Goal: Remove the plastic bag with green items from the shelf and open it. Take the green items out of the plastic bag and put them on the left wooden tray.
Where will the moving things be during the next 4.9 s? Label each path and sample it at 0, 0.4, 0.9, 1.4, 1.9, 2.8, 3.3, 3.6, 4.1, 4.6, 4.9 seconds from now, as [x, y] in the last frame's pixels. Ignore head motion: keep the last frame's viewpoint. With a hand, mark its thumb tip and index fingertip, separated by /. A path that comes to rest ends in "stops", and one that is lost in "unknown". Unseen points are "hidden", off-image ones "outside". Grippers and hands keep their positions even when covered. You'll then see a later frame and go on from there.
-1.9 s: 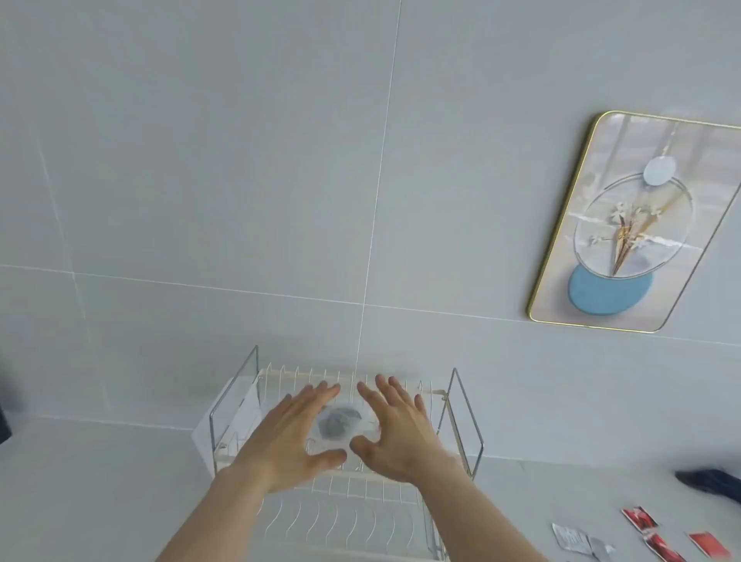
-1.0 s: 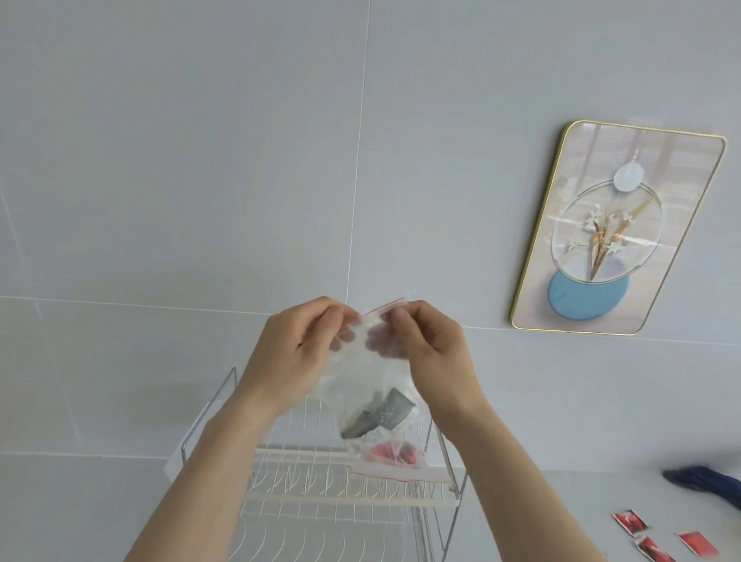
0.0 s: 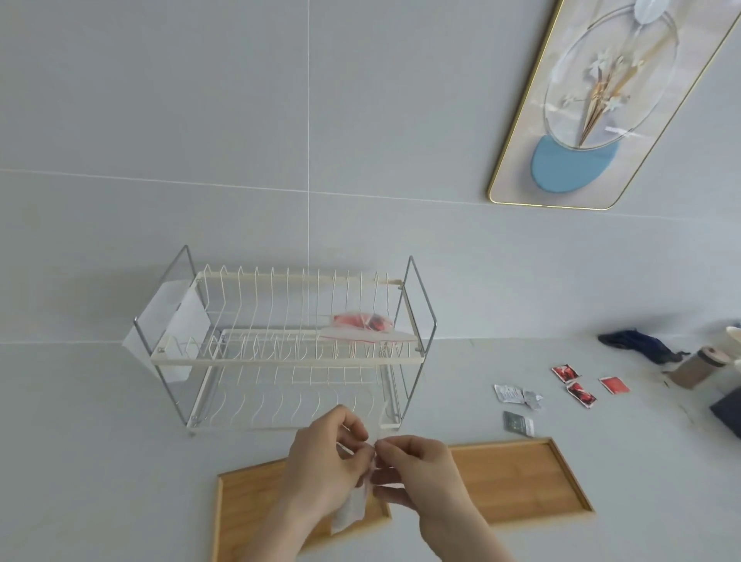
clear zip bag for green packets: [353, 501] [355, 486] [390, 456] [358, 398] [344, 452] [337, 466] [354, 448] [355, 432] [275, 480] [126, 527] [103, 550]
bunch of green and white packets: [376, 459] [354, 472] [384, 475] [376, 436] [378, 454] [323, 480] [320, 495] stops
left hand: [366, 452]/[362, 445] [304, 472]/[299, 470] [384, 519]/[376, 408] [391, 460]/[373, 442] [297, 443]/[251, 404] [317, 450]/[324, 449] [321, 454]/[326, 444] [319, 441]/[299, 423] [236, 511]/[226, 503] outside outside
right hand: [381, 451]/[375, 460] [412, 464]/[406, 472] [417, 388]/[420, 397] [371, 475]/[370, 464] [399, 452]/[381, 436] [365, 424]/[357, 429] [378, 410]/[372, 416] [396, 393]/[385, 399] [324, 475]/[326, 466] [210, 503]/[223, 467] [221, 509]/[229, 486]

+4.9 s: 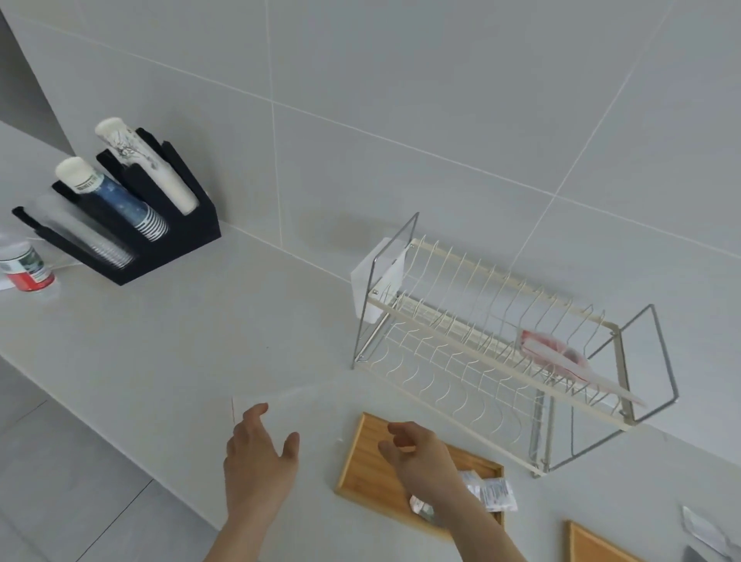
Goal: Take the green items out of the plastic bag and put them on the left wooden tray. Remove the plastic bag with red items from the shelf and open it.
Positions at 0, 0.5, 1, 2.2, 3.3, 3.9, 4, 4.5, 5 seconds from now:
clear zip bag for red packets: [559, 359] [559, 359] [582, 363] [591, 520] [529, 540] [536, 543] [546, 548] outside outside
bunch of red packets: [553, 351] [553, 351] [577, 358] hidden [516, 557] [533, 556] [543, 560] outside outside
left hand: [293, 439]/[266, 414] [535, 373]/[537, 361] [590, 363]/[594, 359] [643, 522]/[651, 539] [602, 528]/[592, 514] [579, 518]/[579, 525] [579, 508]/[581, 519] [598, 533]/[660, 502] outside
right hand: [380, 442]/[386, 427] [579, 407]/[585, 407] [632, 386]/[625, 385] [643, 516]/[612, 513] [582, 526]/[553, 516] [589, 526]/[579, 536] [614, 542]/[601, 550] outside outside

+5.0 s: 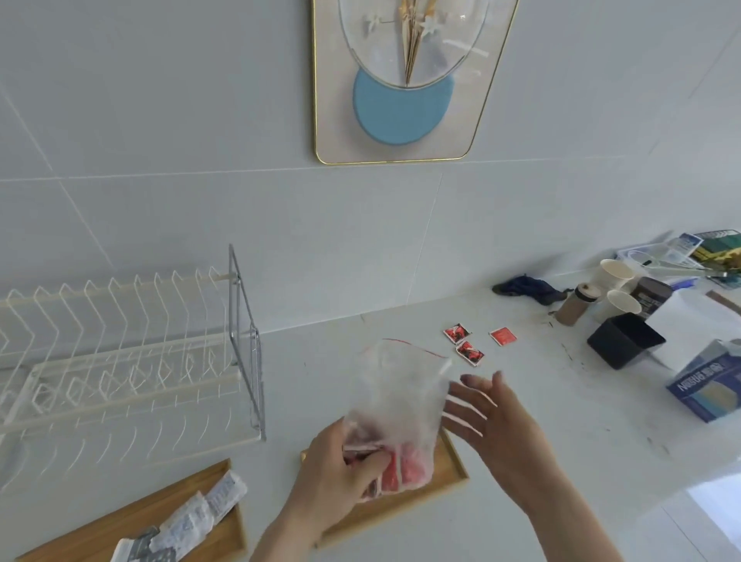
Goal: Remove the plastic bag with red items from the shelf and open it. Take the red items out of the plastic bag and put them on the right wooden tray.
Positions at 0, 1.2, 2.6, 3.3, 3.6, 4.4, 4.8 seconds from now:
clear zip bag for red packets: [396, 417] [411, 422] [418, 413] [420, 405] [420, 406] [423, 396] [357, 429]
bunch of red packets: [391, 468] [393, 422] [393, 466] [392, 455] stops
left hand: [386, 456]/[386, 442] [400, 414]/[400, 404] [389, 409]/[394, 405] [392, 412]/[395, 417] [386, 415]/[394, 419] [400, 397]/[364, 387] [341, 469]/[323, 446]
right hand: [488, 371]/[454, 387] [432, 405]/[419, 394] [447, 379]/[442, 378] [443, 381]/[431, 370] [433, 397]/[428, 363] [465, 375]/[455, 368] [411, 414]/[405, 415]

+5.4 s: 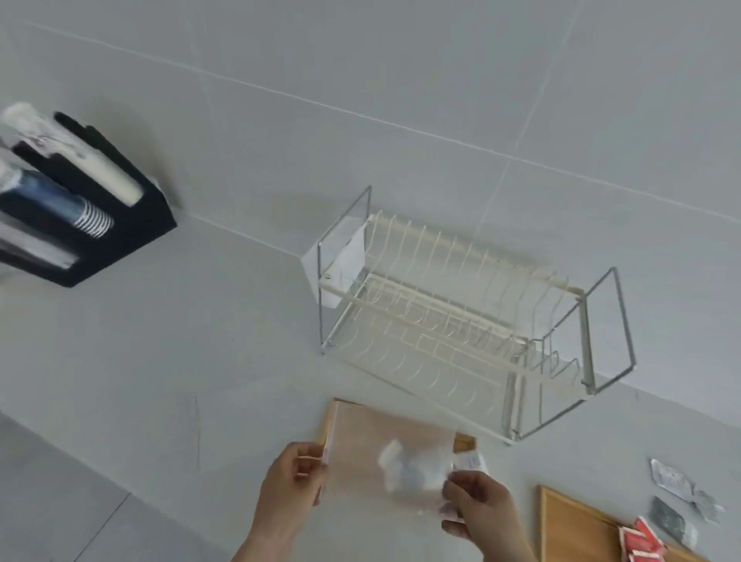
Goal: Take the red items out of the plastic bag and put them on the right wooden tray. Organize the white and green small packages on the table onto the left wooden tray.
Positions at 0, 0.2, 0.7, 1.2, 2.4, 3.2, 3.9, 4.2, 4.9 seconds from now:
clear zip bag for red packets: [388, 458] [317, 434] [257, 399] [257, 399] [257, 399] [257, 399] [257, 399] [257, 399] hidden
green sachet: [673, 521] [673, 521] [673, 521] [673, 521] [670, 536] [563, 481] [379, 440] [382, 449] [375, 440]
flat white sachet: [671, 479] [671, 479] [671, 479] [671, 479] [671, 479] [629, 491] [440, 446] stops
small white and green sachet: [707, 505] [707, 505] [707, 505] [707, 505] [702, 506] [642, 490] [434, 466] [427, 469] [427, 469]
left hand: [329, 474]/[325, 465] [251, 448]/[246, 442] [215, 436]/[203, 405] [406, 453]/[412, 433] [684, 526]/[695, 514] [580, 487]/[587, 480] [381, 448]/[374, 427] [388, 463]/[389, 431] [453, 517]/[462, 468]
right hand: [445, 496]/[448, 491] [374, 456]/[373, 451] [316, 429]/[339, 404] [497, 523]/[492, 519] [722, 509]/[713, 493] [659, 496]/[664, 466] [438, 478]/[437, 453] [414, 529]/[414, 507] outside/[544, 554]

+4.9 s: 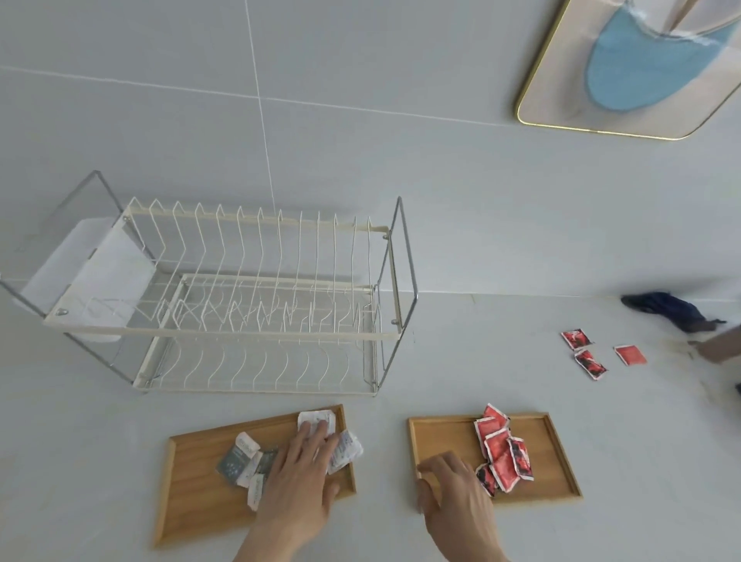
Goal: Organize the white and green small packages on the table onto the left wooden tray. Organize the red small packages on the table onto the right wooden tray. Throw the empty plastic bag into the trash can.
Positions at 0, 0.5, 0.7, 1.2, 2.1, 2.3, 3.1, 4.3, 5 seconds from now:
red and black sachet: [575, 338] [575, 338] [575, 338] [575, 338] [552, 362] [520, 375] [491, 437] hidden hidden
red and black sachet: [591, 364] [591, 364] [591, 364] [587, 363] [612, 368] [589, 387] [516, 441] hidden hidden
plain red sachet: [630, 355] [630, 355] [630, 355] [630, 355] [622, 362] [591, 390] [528, 452] hidden hidden
left hand: [335, 495]/[336, 440] [413, 435]/[405, 422] [505, 418]/[494, 404] [592, 362]/[583, 343] [550, 360]/[564, 352] [523, 372]/[532, 364] [505, 468]/[499, 427] [21, 509]/[2, 480] outside
right hand: [421, 498]/[419, 484] [497, 455]/[492, 447] [580, 430]/[577, 422] [597, 365]/[601, 351] [617, 364]/[621, 353] [596, 384]/[607, 368] [530, 464]/[521, 437] [158, 501]/[171, 471] [78, 492]/[121, 450]

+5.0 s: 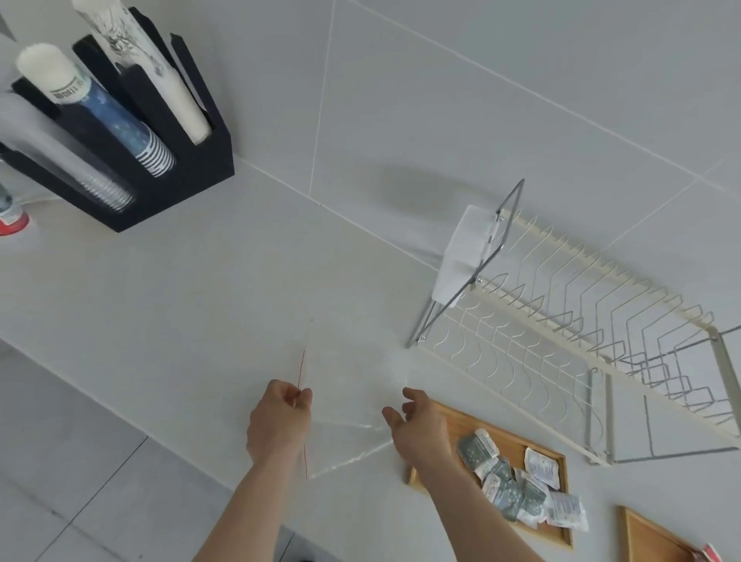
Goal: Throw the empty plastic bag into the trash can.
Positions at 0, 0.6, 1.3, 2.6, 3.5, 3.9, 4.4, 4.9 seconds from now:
clear zip bag for green packets: [345, 440] [349, 433] [372, 423] [566, 436] outside outside outside outside
clear zip bag for red packets: [347, 394] [345, 409] [380, 418] [637, 459] outside outside outside outside
left hand: [303, 390]/[297, 395] [317, 406]/[305, 395] [337, 431]/[353, 371] [565, 440]/[565, 425] outside outside outside outside
right hand: [386, 409]/[406, 391] [387, 413]/[384, 410] [408, 414]/[424, 371] [681, 526]/[677, 514] outside outside outside outside

